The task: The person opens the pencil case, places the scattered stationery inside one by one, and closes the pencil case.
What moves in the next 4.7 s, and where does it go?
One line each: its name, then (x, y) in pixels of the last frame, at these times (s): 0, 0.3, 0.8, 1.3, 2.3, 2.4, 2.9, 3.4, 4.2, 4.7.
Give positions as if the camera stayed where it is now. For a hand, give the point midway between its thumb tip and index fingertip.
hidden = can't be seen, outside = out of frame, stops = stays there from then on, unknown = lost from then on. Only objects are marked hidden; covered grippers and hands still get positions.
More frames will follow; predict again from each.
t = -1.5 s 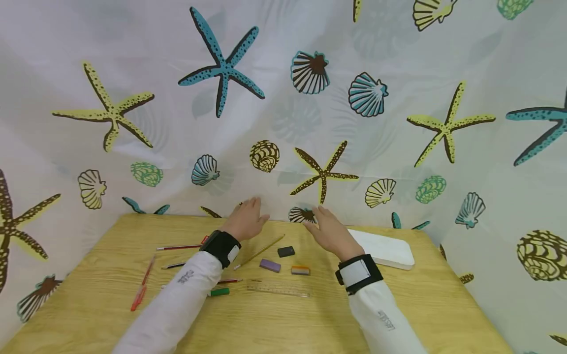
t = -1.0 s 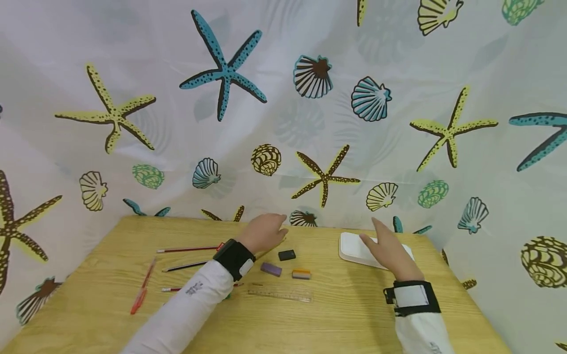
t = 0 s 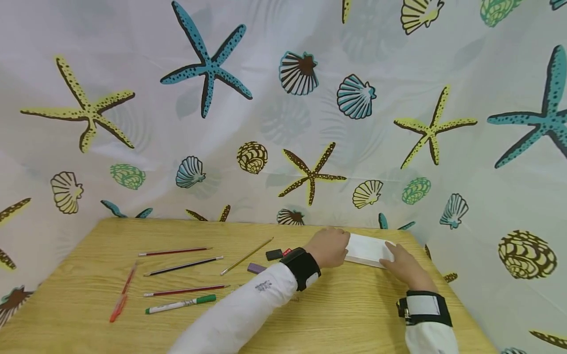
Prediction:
white pencil case: (364, 251) (367, 249) (365, 243) (365, 243) (366, 243) (366, 243) (366, 241) (366, 240) (368, 241) (373, 242)
left hand: (345, 242) (358, 244) (364, 251) stops
right hand: (381, 248) (379, 249) (379, 250) (377, 250) (379, 251) (379, 251) (380, 250) (380, 249) (381, 249) (396, 245)

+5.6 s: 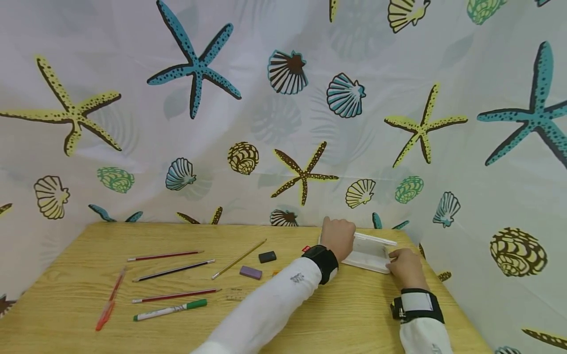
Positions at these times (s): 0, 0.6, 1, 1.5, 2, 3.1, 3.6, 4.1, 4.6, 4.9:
white pencil case: (363, 250) (358, 240) (356, 241) (356, 246) (356, 246) (351, 242) (345, 256) (340, 263) stops
left hand: (350, 234) (335, 231) (334, 235) (337, 238) (334, 243) (318, 237) (309, 253) (303, 260) stops
right hand: (385, 257) (387, 255) (388, 254) (390, 260) (390, 260) (381, 252) (380, 264) (375, 270) (371, 268) (371, 267)

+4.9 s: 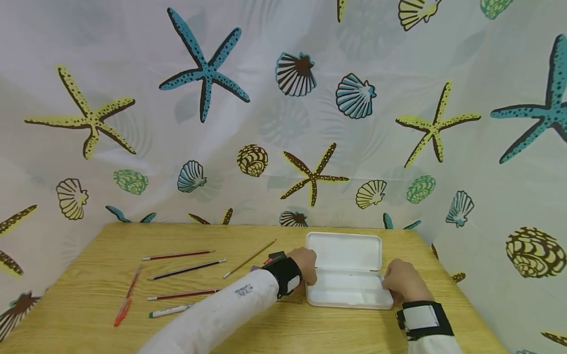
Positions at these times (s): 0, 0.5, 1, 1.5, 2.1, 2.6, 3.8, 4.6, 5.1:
clear plastic ruler: (287, 300) (287, 300) (287, 300) (287, 300) (274, 300) (275, 302) (284, 269) (348, 266) (354, 278)
left hand: (309, 271) (309, 267) (283, 252) (274, 283) (275, 290) (276, 290) (282, 262) (341, 259) (354, 270)

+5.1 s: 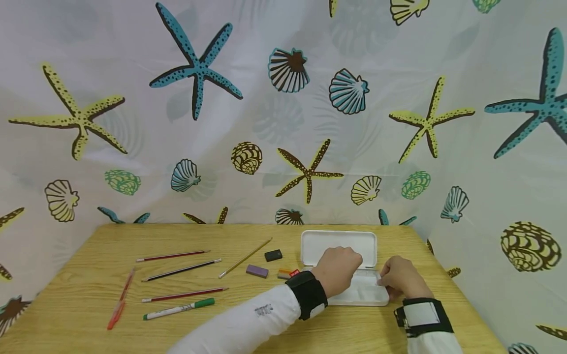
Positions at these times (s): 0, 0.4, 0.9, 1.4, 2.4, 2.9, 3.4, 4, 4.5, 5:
clear plastic ruler: (351, 272) (352, 275) (350, 278) (350, 279) (349, 279) (341, 279) stops
left hand: (350, 265) (349, 270) (348, 273) (348, 272) (345, 272) (321, 250) (294, 246) (292, 268) stops

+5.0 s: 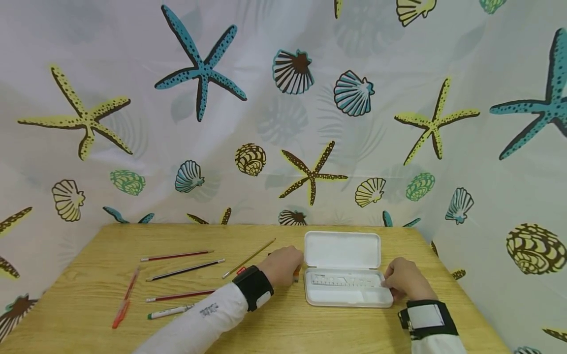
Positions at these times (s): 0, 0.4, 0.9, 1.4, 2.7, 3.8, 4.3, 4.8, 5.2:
orange and gray eraser: (295, 276) (295, 279) (295, 279) (317, 271) (323, 290) hidden (324, 295) (318, 296) (318, 296)
left hand: (297, 271) (296, 273) (297, 272) (319, 273) (326, 290) (322, 293) (322, 293) (312, 274) (292, 266)

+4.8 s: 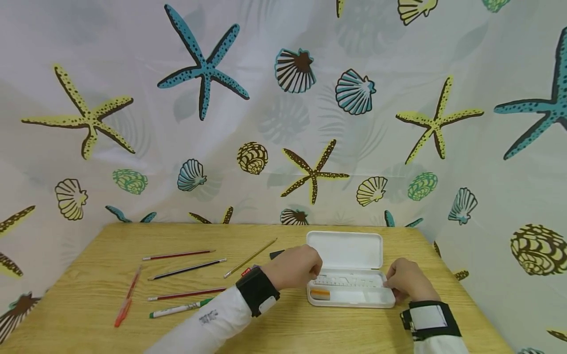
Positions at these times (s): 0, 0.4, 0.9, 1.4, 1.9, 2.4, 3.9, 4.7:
purple eraser: (264, 271) (264, 271) (264, 271) (268, 272) (269, 273) (270, 272) (300, 264) (342, 284)
left hand: (315, 271) (295, 263) (274, 266) (272, 270) (272, 269) (273, 269) (303, 264) (341, 282)

